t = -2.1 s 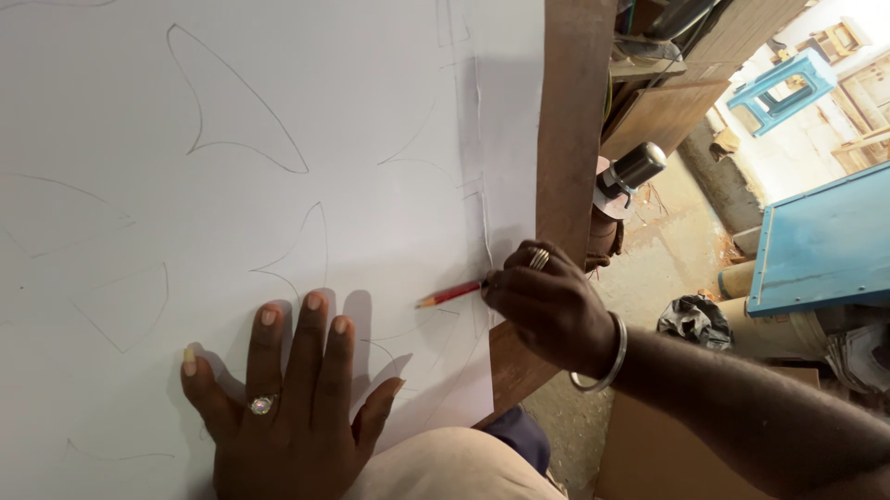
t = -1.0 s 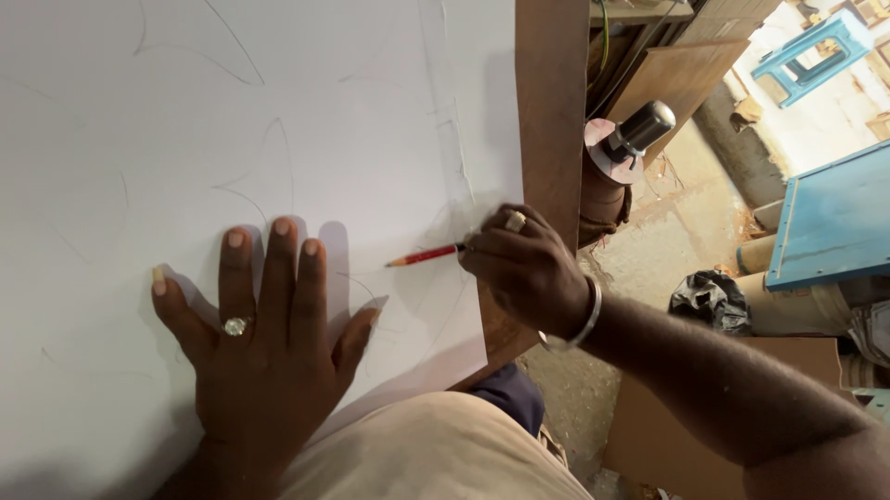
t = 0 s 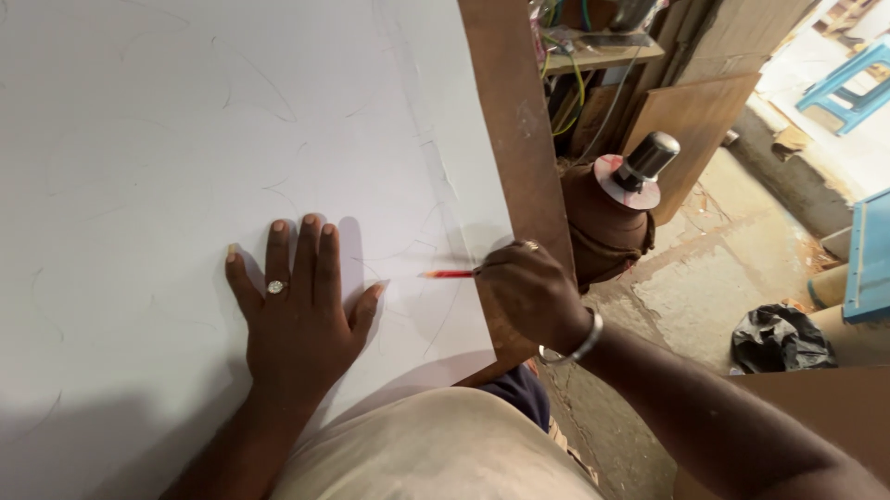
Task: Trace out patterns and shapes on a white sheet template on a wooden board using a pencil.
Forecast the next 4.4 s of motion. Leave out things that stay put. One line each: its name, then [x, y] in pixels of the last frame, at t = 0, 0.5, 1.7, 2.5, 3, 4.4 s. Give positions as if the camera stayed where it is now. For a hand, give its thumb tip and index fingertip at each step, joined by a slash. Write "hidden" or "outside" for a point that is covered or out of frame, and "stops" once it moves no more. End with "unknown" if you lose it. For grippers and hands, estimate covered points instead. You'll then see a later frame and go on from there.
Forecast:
red pencil: [453, 274] [502, 261] [495, 313] [535, 384] hidden [536, 347]
left hand: [378, 287]/[326, 229] [428, 300]/[447, 263] [496, 333]/[496, 318] [386, 315]/[382, 288] stops
right hand: [484, 291]/[481, 287] [523, 300]/[518, 278] [489, 336]/[471, 331] [545, 389]/[538, 385] [525, 376]/[520, 372] [538, 352]/[529, 337]

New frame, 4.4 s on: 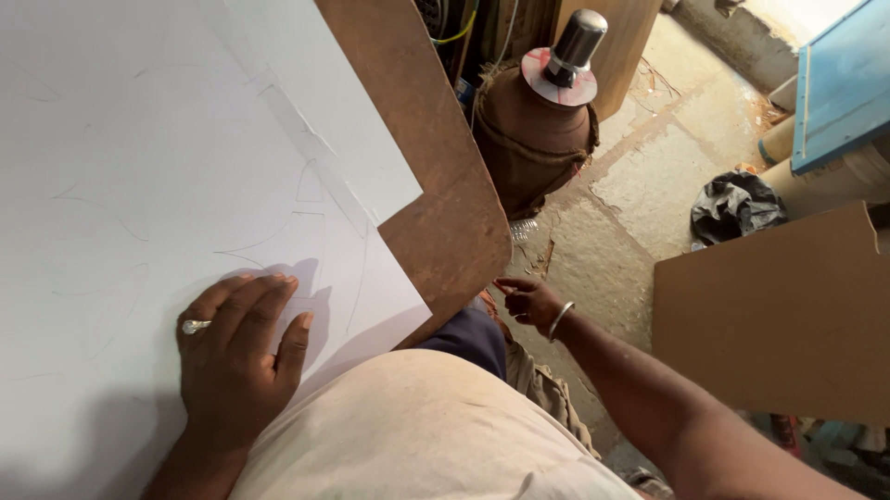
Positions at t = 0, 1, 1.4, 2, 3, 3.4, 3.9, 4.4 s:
small white paper cutout: hidden hidden hidden hidden [503, 285] [568, 221] [483, 185] [385, 109]
left hand: [304, 313]/[287, 281] [301, 320]/[285, 286] [305, 319]/[289, 285] [306, 320]/[289, 288] [304, 322]/[288, 290] [299, 323]/[285, 291] [302, 339]/[287, 305] [297, 354]/[279, 314]
right hand: [506, 294]/[495, 280] [516, 296]/[508, 300] [514, 363]/[509, 363] [506, 377]/[507, 370] [518, 286]/[516, 289] [581, 226]/[582, 221] [499, 189]/[498, 175] [396, 120]/[386, 86]

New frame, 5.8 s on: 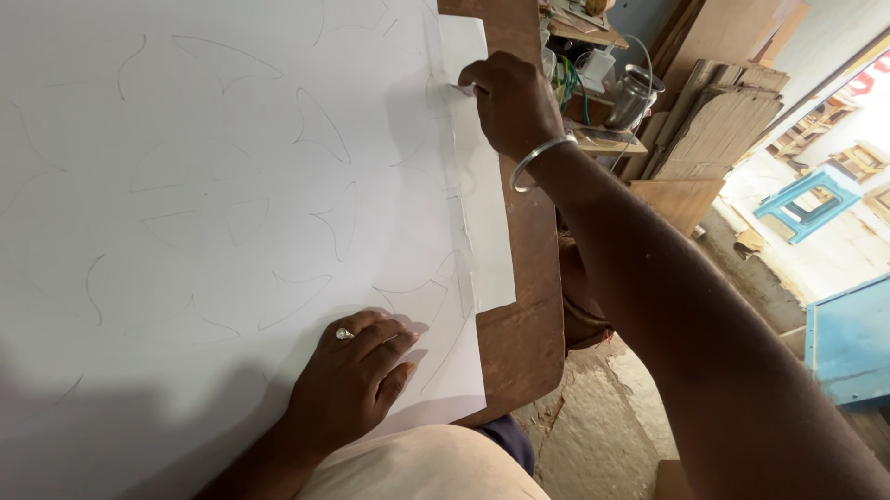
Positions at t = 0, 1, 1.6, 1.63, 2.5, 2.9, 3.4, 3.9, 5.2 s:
small white paper cutout: [464, 90] [465, 124] [472, 201] [472, 205] [481, 310] [507, 310] [497, 223] [475, 199] [497, 165]
right hand: [477, 83]/[465, 80] [475, 114]/[465, 113] [473, 203]/[464, 209] [475, 208]/[465, 215] [499, 315]/[483, 310] [506, 294]/[497, 286] [491, 205]/[485, 200] [478, 183]/[473, 176] [488, 143]/[485, 135]

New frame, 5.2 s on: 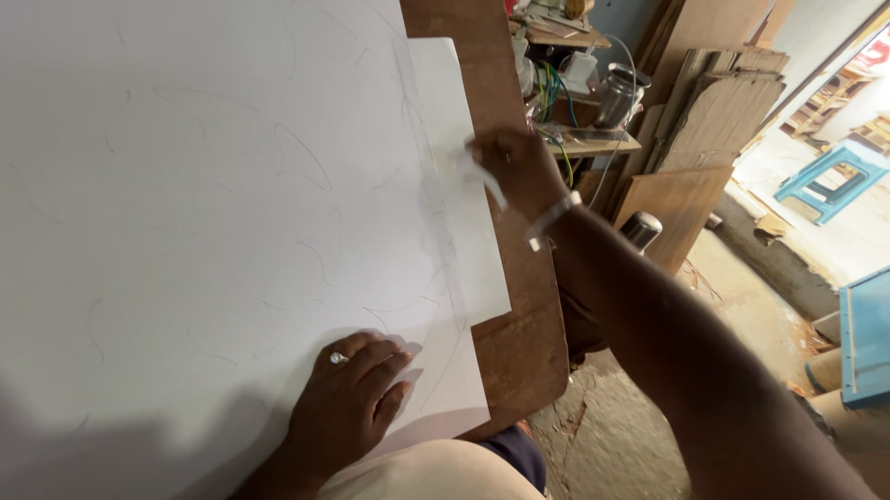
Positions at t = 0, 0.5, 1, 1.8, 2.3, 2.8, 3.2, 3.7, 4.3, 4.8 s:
small white paper cutout: [485, 178] [443, 49] [436, 67] [511, 207] [553, 284] [579, 247] [598, 225] [626, 211] [641, 151] [641, 145]
left hand: [405, 389]/[404, 350] [407, 395]/[406, 360] [409, 394]/[406, 361] [406, 391]/[406, 357] [407, 388]/[408, 355] [412, 384]/[410, 352] [412, 385]/[411, 352] [412, 383]/[410, 349] [403, 382]/[405, 351] [406, 406]/[402, 384]
right hand: [475, 157]/[472, 150] [446, 29]/[444, 20] [440, 47]/[436, 41] [470, 243]/[461, 243] [554, 272]/[550, 260] [595, 243]/[591, 233] [617, 239]/[610, 222] [633, 221]/[629, 213] [650, 158]/[656, 153] [650, 147]/[650, 143]

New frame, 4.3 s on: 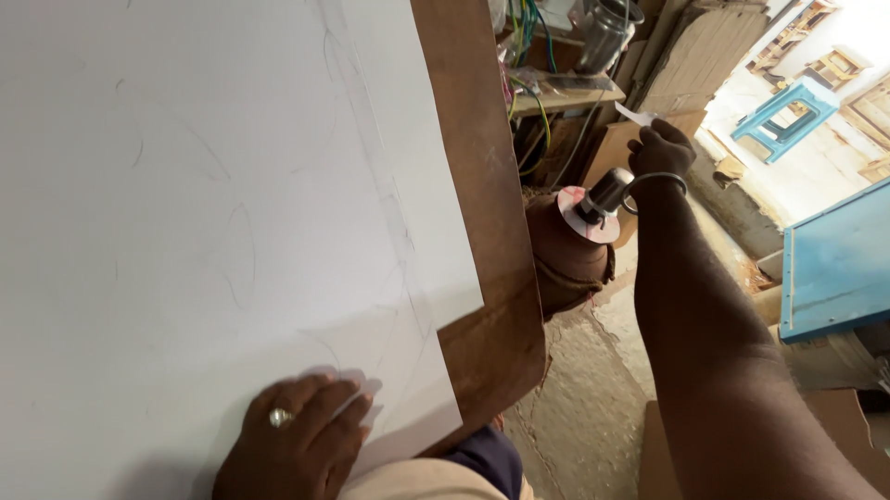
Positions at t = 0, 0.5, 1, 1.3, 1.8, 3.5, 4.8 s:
small white paper cutout: [634, 115] [632, 107] [622, 88] hidden hidden hidden hidden
wooden drawing board with white sheet: [125, 222] [125, 222] [125, 222] [125, 222] [125, 222] [125, 222] [101, 248]
left hand: [360, 433]/[360, 394] [367, 438]/[361, 414] [372, 459]/[367, 428] [371, 435]/[363, 415] [358, 416]/[364, 384] outside outside
right hand: [645, 125]/[650, 118] [643, 110]/[643, 105] [619, 99]/[629, 86] [626, 97]/[643, 83] [564, 268]/[571, 255] [582, 436]/[571, 433] [583, 343]/[569, 333]

